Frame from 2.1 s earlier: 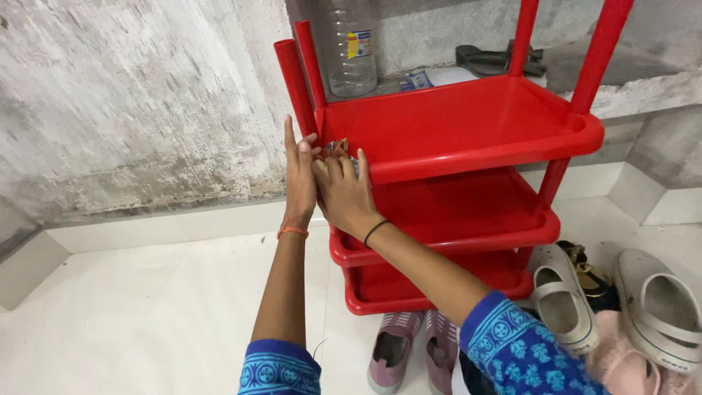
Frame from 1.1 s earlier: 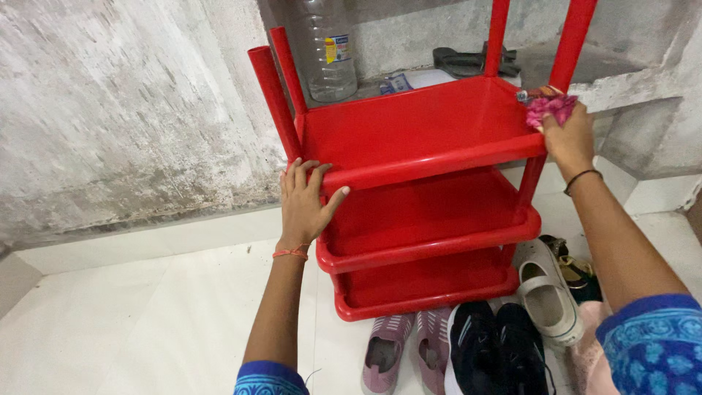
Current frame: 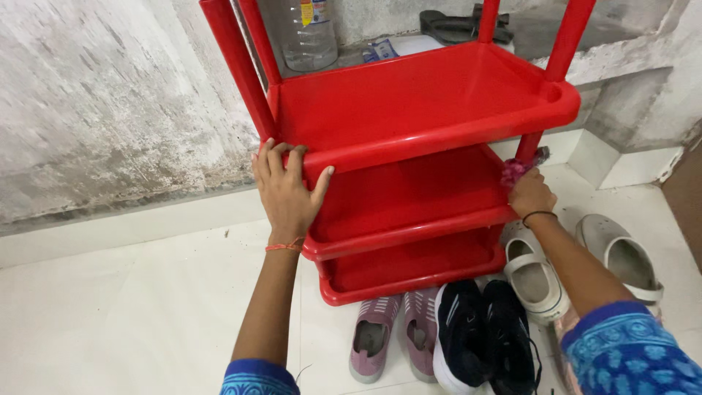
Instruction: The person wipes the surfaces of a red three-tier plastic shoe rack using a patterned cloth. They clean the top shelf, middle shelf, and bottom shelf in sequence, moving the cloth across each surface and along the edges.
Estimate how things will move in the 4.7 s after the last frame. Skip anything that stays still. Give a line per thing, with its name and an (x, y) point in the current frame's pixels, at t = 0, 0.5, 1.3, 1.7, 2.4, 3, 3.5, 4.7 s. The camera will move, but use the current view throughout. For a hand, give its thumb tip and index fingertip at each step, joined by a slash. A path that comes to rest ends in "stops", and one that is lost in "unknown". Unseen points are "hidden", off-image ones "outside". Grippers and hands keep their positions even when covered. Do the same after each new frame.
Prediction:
pink patterned cloth: (520, 169) (379, 225) (429, 216) (315, 227) (461, 204) (352, 193) (468, 179) (512, 193)
left hand: (331, 167)/(305, 151) (329, 174)/(294, 144) (324, 241)/(301, 215) (310, 233)/(285, 215) (334, 215)/(331, 211) (334, 209)/(316, 196) (339, 208)/(328, 202) (353, 244)/(332, 225)
right hand: (512, 186)/(529, 174) (379, 247)/(379, 216) (433, 237)/(433, 209) (321, 247)/(317, 227) (460, 196)/(468, 174) (325, 211)/(319, 194) (460, 168)/(466, 150) (509, 223)/(513, 194)

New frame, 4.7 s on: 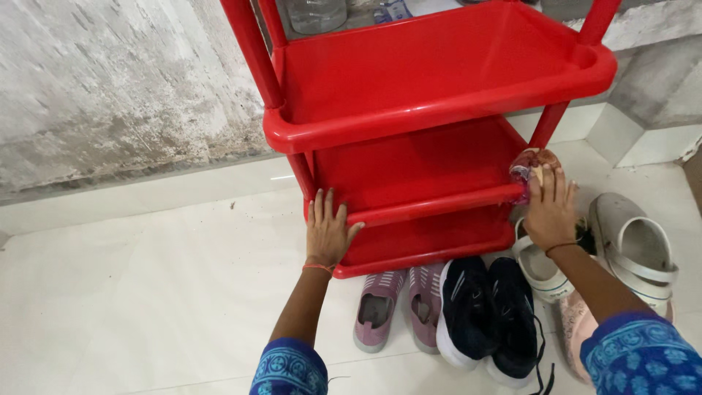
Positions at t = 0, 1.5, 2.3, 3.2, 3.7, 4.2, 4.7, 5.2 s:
pink patterned cloth: (531, 171) (365, 209) (486, 189) (468, 188) (395, 208) (426, 171) (433, 160) (319, 177)
left hand: (364, 223)/(343, 203) (347, 199)/(335, 186) (362, 236)/(346, 206) (354, 210)/(342, 211) (360, 196)/(347, 206) (356, 195)/(352, 200) (355, 195)/(349, 205) (361, 200)/(345, 184)
right hand: (525, 203)/(532, 172) (354, 250)/(334, 232) (496, 206)/(499, 179) (467, 206)/(471, 180) (387, 201)/(382, 197) (419, 156)/(417, 145) (426, 137)/(434, 123) (324, 193)/(326, 189)

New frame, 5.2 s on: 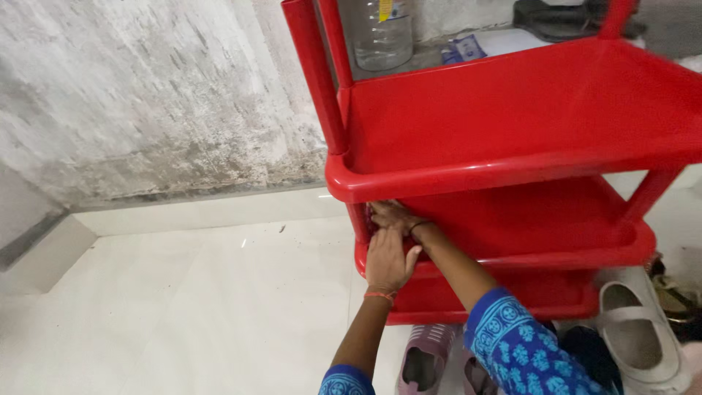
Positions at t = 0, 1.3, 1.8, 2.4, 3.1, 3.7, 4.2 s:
pink patterned cloth: (373, 211) hidden (617, 243) (485, 259) (642, 259) (586, 277) (462, 293)
left hand: (421, 245)/(403, 225) (409, 260)/(389, 236) (430, 257)/(415, 259) (437, 270)/(418, 253) (450, 278)/(423, 255) (446, 271)/(418, 256) (446, 271)/(418, 257)
right hand: (378, 229)/(379, 224) (399, 276)/(389, 246) (623, 269)/(629, 232) (503, 283)/(485, 250) (634, 261)/(646, 248) (571, 291)/(599, 281) (456, 315)/(452, 300)

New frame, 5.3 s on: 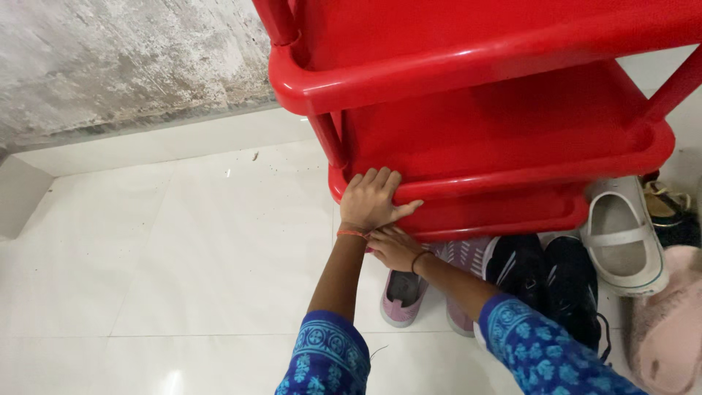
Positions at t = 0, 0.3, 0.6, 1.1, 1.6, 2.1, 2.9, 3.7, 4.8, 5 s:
pink patterned cloth: (411, 223) (404, 223) (533, 198) (420, 230) (554, 168) (503, 179) (407, 180) (561, 157) (514, 148) (404, 161)
left hand: (421, 200)/(391, 183) (423, 199)/(391, 184) (424, 199)/(393, 183) (422, 202)/(393, 178) (395, 177)/(387, 184) (404, 187)/(386, 178) (375, 162)/(374, 158) (389, 191)/(373, 176) (390, 184)/(376, 173) (392, 185)/(372, 154)
right hand: (373, 253)/(363, 240) (406, 228)/(407, 220) (529, 221)/(531, 195) (432, 227)/(431, 236) (602, 162)/(556, 192) (502, 180)/(506, 166) (363, 201)/(365, 159) (578, 138)/(592, 121) (497, 147)/(520, 135) (396, 173)/(396, 163)

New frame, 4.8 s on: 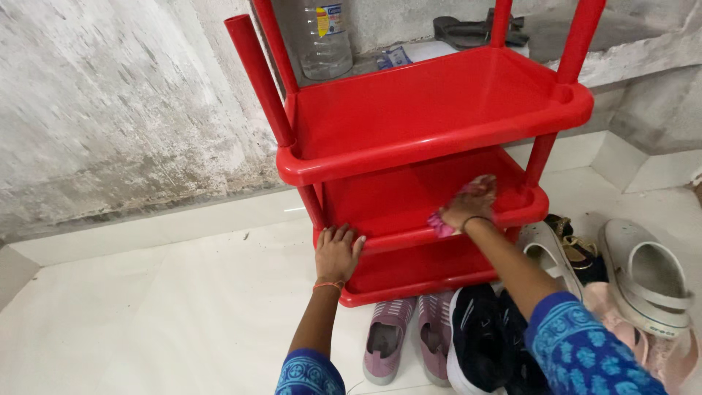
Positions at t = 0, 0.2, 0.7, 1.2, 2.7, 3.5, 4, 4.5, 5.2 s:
pink patterned cloth: (455, 208) (375, 221) (430, 201) (431, 217) (330, 205) (470, 179) (367, 226) (423, 223) (379, 223)
left hand: (363, 237)/(352, 229) (364, 237)/(348, 216) (365, 240)/(353, 226) (364, 234)/(355, 228) (359, 211)/(342, 196) (371, 215)/(356, 210) (355, 214)/(352, 204) (375, 233)/(360, 222) (371, 228)/(360, 222)
right hand: (443, 208)/(459, 199) (369, 231)/(369, 223) (416, 211)/(427, 184) (433, 201)/(447, 195) (343, 228)/(336, 215) (465, 174)/(478, 147) (359, 215)/(362, 216) (430, 233)/(435, 214) (375, 253)/(382, 233)

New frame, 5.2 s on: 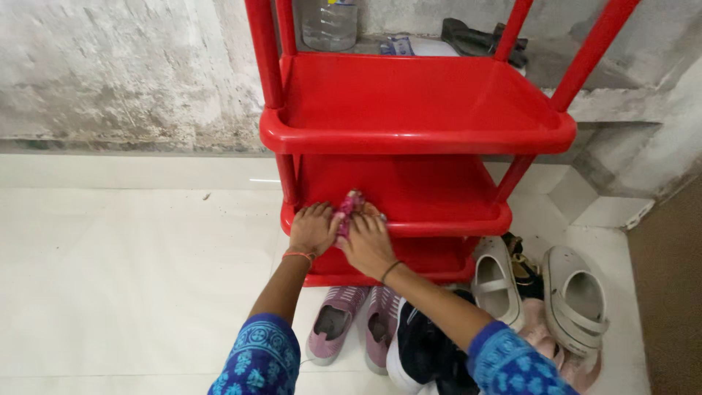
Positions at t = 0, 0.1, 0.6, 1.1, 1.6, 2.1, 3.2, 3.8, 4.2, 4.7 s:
pink patterned cloth: (350, 211) (346, 207) (477, 212) (346, 216) (458, 218) (386, 214) (336, 215) (433, 216) (385, 217) (349, 220)
left hand: (342, 215)/(331, 206) (339, 211)/(331, 209) (344, 216)/(332, 207) (333, 201)/(331, 203) (333, 202)/(329, 202) (333, 201)/(331, 202) (317, 197)/(321, 196) (318, 201)/(318, 200) (311, 198)/(311, 200) (314, 203)/(313, 207)
right hand: (341, 240)/(351, 221) (332, 238)/(340, 215) (480, 214)/(481, 213) (332, 234)/(335, 211) (466, 215)/(474, 205) (369, 236)/(370, 215) (340, 216)/(334, 219) (442, 216)/(444, 218) (389, 234)/(388, 217) (351, 237)/(346, 220)

